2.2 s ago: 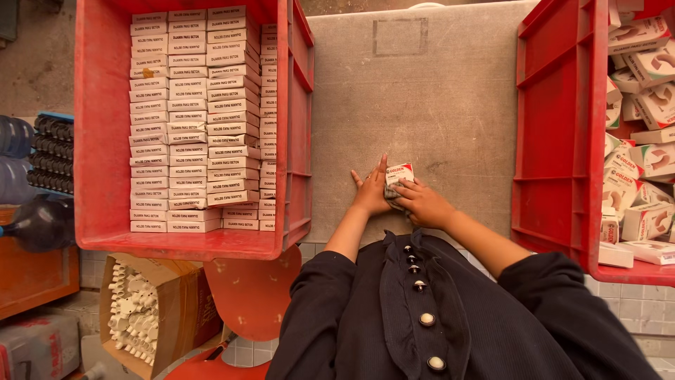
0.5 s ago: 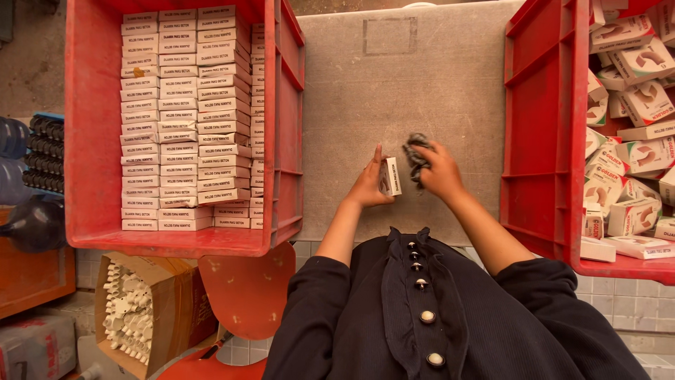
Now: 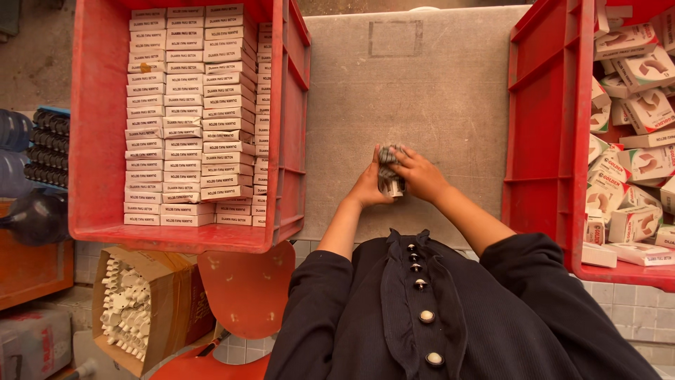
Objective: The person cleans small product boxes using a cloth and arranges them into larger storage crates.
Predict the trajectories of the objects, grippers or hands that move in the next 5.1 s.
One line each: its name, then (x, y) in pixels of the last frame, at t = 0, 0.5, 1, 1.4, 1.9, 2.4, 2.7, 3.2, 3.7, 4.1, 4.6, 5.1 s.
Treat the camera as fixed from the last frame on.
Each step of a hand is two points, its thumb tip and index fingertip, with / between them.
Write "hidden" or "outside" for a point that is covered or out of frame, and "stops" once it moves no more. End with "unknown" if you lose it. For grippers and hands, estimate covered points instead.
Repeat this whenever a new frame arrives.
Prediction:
small white product box: (393, 186) (392, 185) (399, 177) (398, 172) (398, 166) (398, 168) (395, 189) (400, 176) (394, 165) (394, 165) (394, 164) (392, 181)
gray patterned cloth: (389, 164) (386, 169) (428, 186) (397, 175) (404, 177) (399, 178) (404, 173) (425, 185) (396, 185) (397, 182) (404, 178) (393, 157)
left hand: (401, 206)/(379, 142) (401, 206)/(378, 142) (397, 206)/(394, 150) (395, 204)/(386, 148) (393, 202)/(389, 146) (396, 205)/(388, 146) (396, 206)/(389, 148) (395, 206)/(387, 146) (404, 201)/(389, 137) (405, 206)/(387, 137) (403, 196)/(400, 142) (406, 197)/(400, 154)
right hand: (401, 173)/(386, 168) (400, 176)/(383, 173) (437, 194)/(424, 171) (398, 198)/(396, 176) (401, 194)/(381, 181) (399, 193)/(381, 185) (403, 190)/(390, 176) (435, 200)/(418, 187) (409, 193)/(394, 192) (411, 197)/(394, 194) (404, 195)/(391, 190) (396, 174)/(385, 165)

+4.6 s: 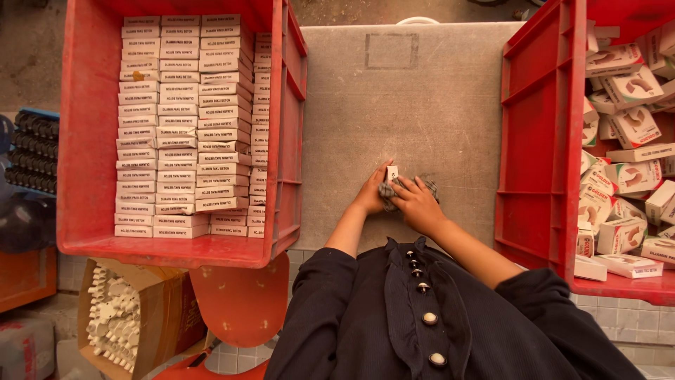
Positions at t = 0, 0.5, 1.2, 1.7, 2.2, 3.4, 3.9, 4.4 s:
small white product box: (391, 176) (390, 193) (396, 198) (396, 200) (386, 178) (211, 215) stops
gray patterned cloth: (401, 190) (390, 169) (401, 173) (403, 180) (432, 192) stops
left hand: (401, 209)/(397, 155) (403, 209)/(397, 166) (396, 223)/(396, 163) (394, 222)/(389, 164) (389, 208)/(366, 160) (203, 223)/(202, 222) (206, 194)/(218, 170) (209, 194)/(226, 177)
right hand: (402, 207)/(388, 202) (393, 187)/(382, 178) (422, 194)/(396, 171) (405, 197)/(392, 188) (417, 208)/(426, 187) (202, 207)/(243, 202) (203, 187)/(241, 197) (225, 179)/(236, 191)

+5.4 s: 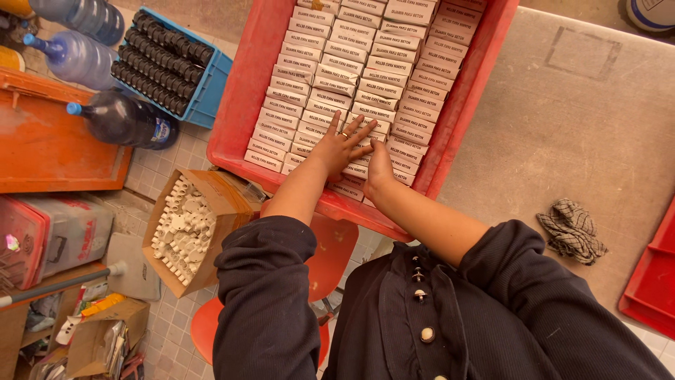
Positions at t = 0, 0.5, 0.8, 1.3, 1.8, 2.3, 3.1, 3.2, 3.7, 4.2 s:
small white product box: (355, 171) (360, 171) (379, 170) stops
small white product box: hidden hidden hidden hidden hidden outside outside (625, 171) (545, 207) (546, 215)
gray patterned cloth: (572, 230) (572, 230) (572, 230) (572, 230) (572, 230) (572, 230) (572, 230) (572, 230) (571, 221) (536, 199)
left hand: (340, 182)/(381, 147) (330, 187)/(382, 139) (402, 165)/(441, 94) outside outside outside outside (626, 186)/(578, 165) (516, 218)/(560, 189) (533, 237)/(565, 177)
right hand: (371, 137)/(380, 150) (406, 156)/(388, 161) (535, 169)/(490, 160) outside outside outside outside (653, 191)/(631, 182) (561, 250)/(576, 209) (563, 231)/(547, 191)

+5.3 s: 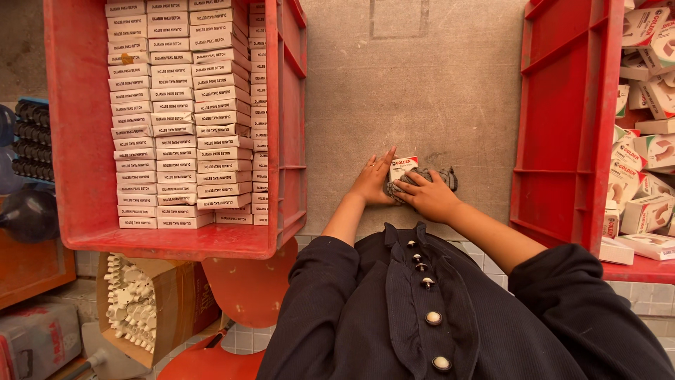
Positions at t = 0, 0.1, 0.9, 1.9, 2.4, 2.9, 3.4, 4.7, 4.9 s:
gray patterned cloth: (420, 182) (427, 173) (420, 169) (434, 166) (440, 175) (425, 156) (420, 152) (434, 169) (436, 161)
left hand: (400, 210)/(400, 146) (401, 210)/(398, 144) (402, 204)/(388, 141) (402, 204)/(385, 140) (406, 204)/(400, 136) (419, 200)/(405, 131) (421, 199)/(400, 130) (405, 204)/(403, 139) (408, 202)/(403, 137)
right hand: (413, 204)/(396, 196) (414, 194)/(393, 186) (412, 182)/(398, 160) (420, 181)/(407, 166) (453, 200)/(435, 166) (441, 176)/(411, 150) (425, 167)/(402, 157) (435, 186)/(411, 172) (421, 180)/(404, 158)

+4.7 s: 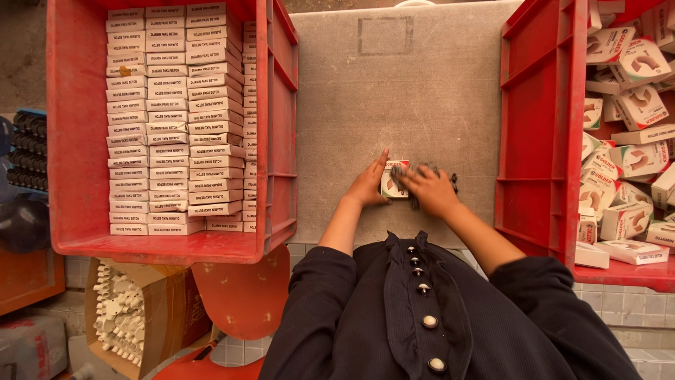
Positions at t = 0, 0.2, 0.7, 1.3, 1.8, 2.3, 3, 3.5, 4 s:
small white product box: (394, 179) (393, 181) (387, 181) (391, 169) (391, 177) (390, 174) (400, 162) (409, 174) (399, 175)
gray patterned cloth: (420, 177) (422, 170) (416, 170) (418, 176) (419, 172) (420, 171) (404, 177) (410, 160) (422, 174)
left hand: (392, 210)/(388, 148) (395, 209)/(388, 146) (396, 205)/(380, 141) (394, 202)/(380, 143) (396, 205)/(382, 143) (398, 203)/(380, 139) (412, 198)/(392, 131) (416, 198)/(403, 132) (390, 206)/(401, 144)
right hand: (420, 193)/(397, 180) (407, 187)/(391, 167) (391, 183)/(379, 169) (389, 193)/(378, 179) (401, 190)/(385, 173) (431, 190)/(410, 161) (419, 198)/(393, 183) (425, 186)/(402, 154) (435, 195)/(411, 167)

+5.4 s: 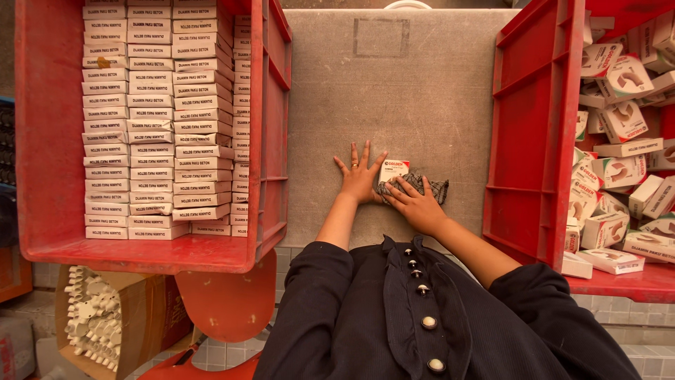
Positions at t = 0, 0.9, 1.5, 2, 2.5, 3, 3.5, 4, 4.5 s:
small white product box: (393, 173) (390, 176) (398, 179) (399, 176) (394, 174) (395, 170) (386, 176) (364, 171) (179, 227)
gray patterned cloth: (413, 189) (409, 177) (398, 168) (425, 184) (419, 193) (417, 185) (429, 175) (438, 174) (438, 174)
left hand: (384, 207)/(389, 154) (393, 206)/(398, 156) (405, 202)/(394, 137) (393, 209)/(402, 149) (384, 204)/(392, 146) (389, 202)/(390, 142) (386, 207)/(378, 151) (388, 203)/(346, 164) (151, 240)/(145, 230)
right hand: (402, 211)/(385, 201) (422, 197)/(398, 173) (416, 190)/(390, 170) (440, 201)/(420, 174) (416, 211)/(391, 199) (409, 205)/(388, 194) (424, 201)/(421, 167) (387, 165)/(385, 176) (203, 219)/(210, 216)

